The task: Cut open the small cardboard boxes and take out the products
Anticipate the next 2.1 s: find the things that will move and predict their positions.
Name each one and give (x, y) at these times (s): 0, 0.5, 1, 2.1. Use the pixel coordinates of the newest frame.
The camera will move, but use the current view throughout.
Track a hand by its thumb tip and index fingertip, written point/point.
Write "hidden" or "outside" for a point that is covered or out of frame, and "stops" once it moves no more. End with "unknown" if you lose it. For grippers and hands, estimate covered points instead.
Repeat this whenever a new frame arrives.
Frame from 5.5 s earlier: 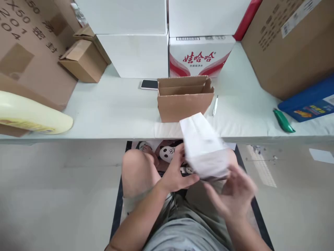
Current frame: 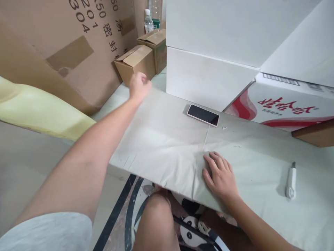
plain cardboard box with clear tape: (135, 63) (140, 67) hidden (249, 166)
white utility knife: (291, 181) (291, 181) (291, 181) (292, 174)
left hand: (147, 85)/(145, 81) (129, 60)/(124, 63) unknown
right hand: (204, 168)/(204, 157) (205, 170)/(204, 158) (205, 166)/(203, 157) (287, 186)/(289, 171)

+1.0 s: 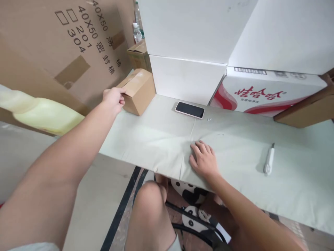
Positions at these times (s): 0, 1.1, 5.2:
plain cardboard box with clear tape: hidden (227, 149) (240, 170)
white utility knife: (269, 160) (272, 154) outside
right hand: (192, 153)/(191, 146) (267, 164)/(270, 152) outside

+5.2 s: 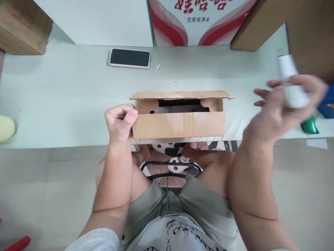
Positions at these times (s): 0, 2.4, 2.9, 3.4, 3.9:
plain cardboard box with clear tape: (180, 117) (178, 115) (168, 114) (165, 117) (166, 115)
white utility knife: (291, 80) (218, 106) stops
white and teal earbuds box: (175, 109) hidden hidden (168, 115) (143, 108)
left hand: (139, 109)/(133, 123) (187, 119)/(183, 121) (181, 125)/(174, 123) (167, 124)/(166, 125) (127, 117)/(122, 114)
right hand: (262, 93)/(269, 84) (193, 136)/(205, 92) (180, 142)/(199, 89) (176, 145)/(190, 92) (177, 145)/(192, 92)

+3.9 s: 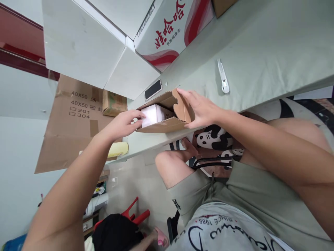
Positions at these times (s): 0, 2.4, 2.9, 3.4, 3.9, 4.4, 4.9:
plain cardboard box with clear tape: (166, 113) (174, 79) (174, 79) (174, 79) (174, 79) (176, 75) (158, 89)
white and teal earbuds box: (154, 115) (111, 29) outside outside outside stops
left hand: (144, 122)/(145, 122) (107, 37)/(117, 35) (136, 105)/(139, 101) (155, 98)/(162, 100) (155, 98)/(161, 100) (153, 105)/(158, 107) (151, 105)/(155, 108)
right hand: (183, 129)/(174, 90) (105, 28)/(122, 33) outside outside (208, 2)/(211, 4) (203, 58)/(206, 60) (191, 69)/(195, 49)

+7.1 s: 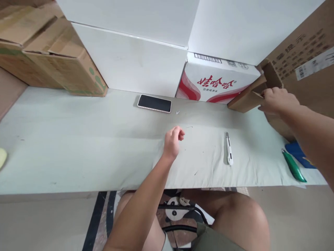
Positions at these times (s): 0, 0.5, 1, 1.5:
plain cardboard box with clear tape: (256, 91) (216, 103) stops
cardboard box with green print: (70, 63) (70, 63) (66, 68) (77, 101)
left hand: (178, 127)/(183, 136) (133, 130)/(139, 140) (99, 134)/(106, 141) (22, 155)/(38, 151)
right hand: (253, 96)/(261, 96) (157, 103)/(153, 90) (72, 83)/(62, 66) (119, 121)/(107, 108)

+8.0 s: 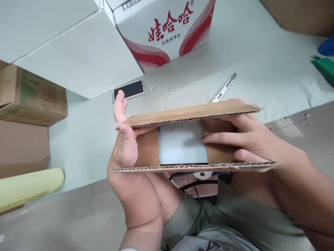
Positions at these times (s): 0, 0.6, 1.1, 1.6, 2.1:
pale blue product box: (182, 143) (185, 138) (192, 140) (196, 141) (194, 144)
right hand: (232, 158)/(202, 143) (234, 160)/(204, 151) (245, 156)/(215, 150) (255, 155)/(227, 144) (249, 152)/(230, 142)

